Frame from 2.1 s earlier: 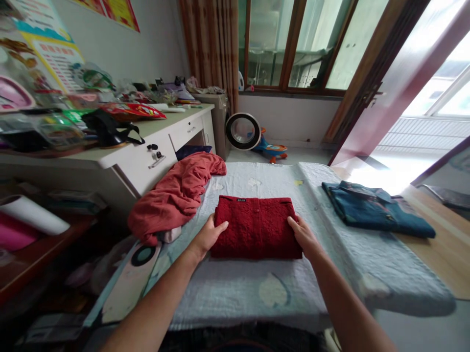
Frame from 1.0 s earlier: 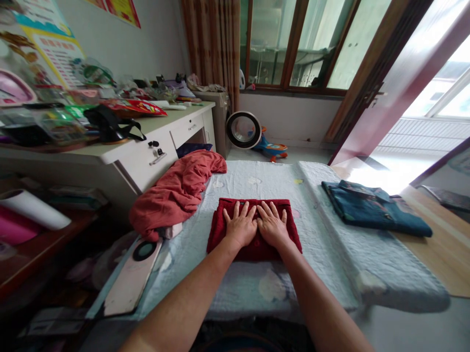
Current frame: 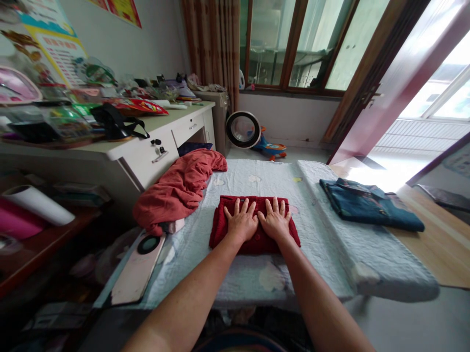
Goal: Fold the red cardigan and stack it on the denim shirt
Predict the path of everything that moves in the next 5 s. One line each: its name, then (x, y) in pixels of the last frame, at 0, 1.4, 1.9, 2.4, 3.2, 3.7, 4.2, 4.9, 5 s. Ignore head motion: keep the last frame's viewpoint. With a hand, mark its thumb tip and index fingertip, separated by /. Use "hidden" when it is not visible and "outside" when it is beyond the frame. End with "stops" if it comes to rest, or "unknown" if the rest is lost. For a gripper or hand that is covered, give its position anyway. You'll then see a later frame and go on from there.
red knitted cardigan: (255, 225) (255, 225) (255, 225) (255, 225) (255, 225) (255, 225) (255, 225) (262, 188) (261, 193)
left hand: (256, 216)/(255, 203) (253, 219)/(251, 208) (252, 221)/(250, 207) (259, 229)/(252, 212) (258, 229)/(251, 213) (224, 210)/(212, 196) (233, 209)/(233, 206) (232, 193)/(231, 177) (230, 200)/(230, 184)

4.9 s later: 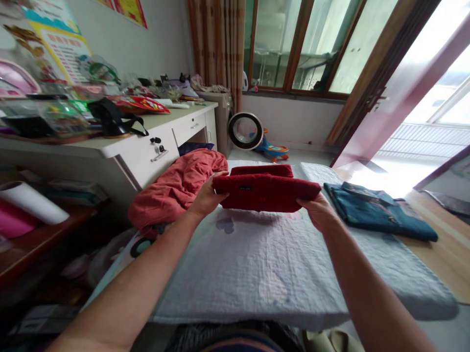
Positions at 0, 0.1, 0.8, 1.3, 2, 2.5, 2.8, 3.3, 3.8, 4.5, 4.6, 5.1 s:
red knitted cardigan: (264, 191) (263, 196) (260, 238) stops
left hand: (232, 195)/(231, 177) (229, 202)/(230, 185) (222, 245)/(236, 235) (231, 242)/(246, 230) (280, 253)/(272, 226) (280, 258)/(272, 229) (280, 259)/(272, 230) (274, 255)/(267, 226) (244, 221)/(246, 209) (248, 226)/(241, 210) (248, 221)/(242, 208) (254, 220)/(255, 206)
right hand: (296, 200)/(298, 188) (295, 206)/(300, 197) (310, 242)/(301, 237) (294, 248)/(280, 235) (295, 246)/(286, 246) (277, 224)/(276, 211) (275, 226)/(279, 210) (274, 212)/(268, 201) (258, 224)/(255, 210) stops

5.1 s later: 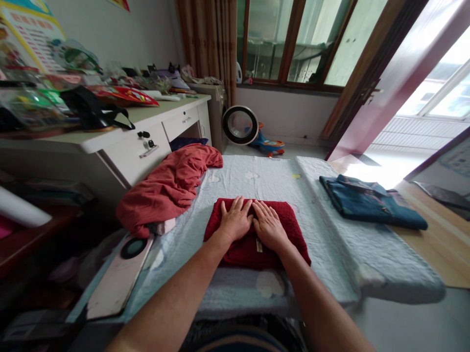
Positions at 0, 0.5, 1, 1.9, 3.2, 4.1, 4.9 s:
left hand: (251, 215)/(251, 201) (250, 211)/(243, 199) (245, 205)/(240, 200) (232, 194)/(225, 201) (231, 197)/(235, 195) (231, 204)/(227, 199) (248, 221)/(247, 206)

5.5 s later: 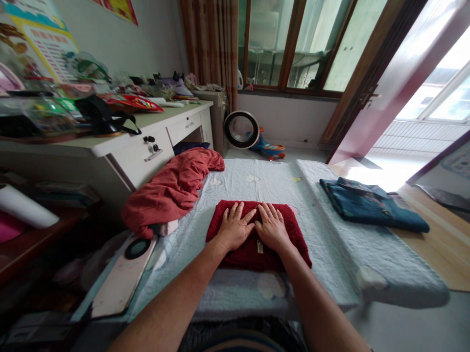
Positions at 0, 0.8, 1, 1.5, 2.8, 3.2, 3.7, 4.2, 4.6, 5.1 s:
right hand: (257, 222)/(258, 207) (258, 215)/(256, 203) (258, 214)/(258, 203) (260, 215)/(266, 204) (261, 227)/(260, 213) (262, 230)/(266, 212) (263, 236)/(268, 216) (277, 241)/(274, 220) (277, 234)/(278, 217) (277, 241)/(273, 219)

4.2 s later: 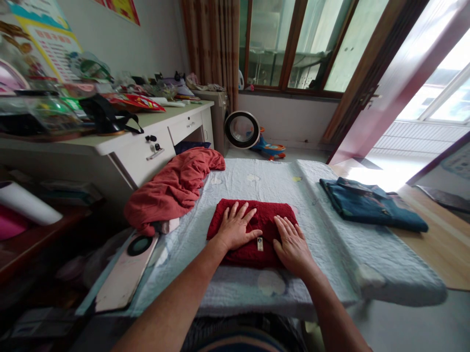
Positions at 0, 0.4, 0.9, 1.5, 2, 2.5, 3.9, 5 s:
right hand: (277, 239)/(274, 219) (277, 232)/(278, 215) (277, 239)/(273, 217) (271, 223)/(268, 210) (269, 227)/(267, 213) (268, 227)/(266, 213) (268, 227)/(267, 214) (273, 229)/(267, 213)

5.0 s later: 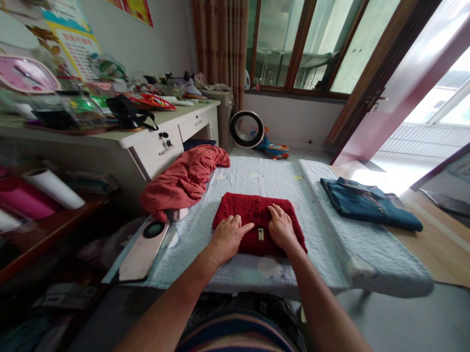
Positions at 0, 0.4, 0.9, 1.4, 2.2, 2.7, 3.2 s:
left hand: (239, 231)/(253, 225) (243, 226)/(251, 220) (255, 233)/(260, 218) (262, 252)/(261, 220) (235, 207)/(236, 195) (235, 214)/(231, 211) (236, 219)/(234, 214)
right hand: (273, 221)/(269, 207) (264, 225)/(261, 215) (263, 224)/(258, 220) (271, 211)/(265, 202) (296, 212)/(298, 205) (290, 214)/(291, 221) (288, 215)/(289, 217)

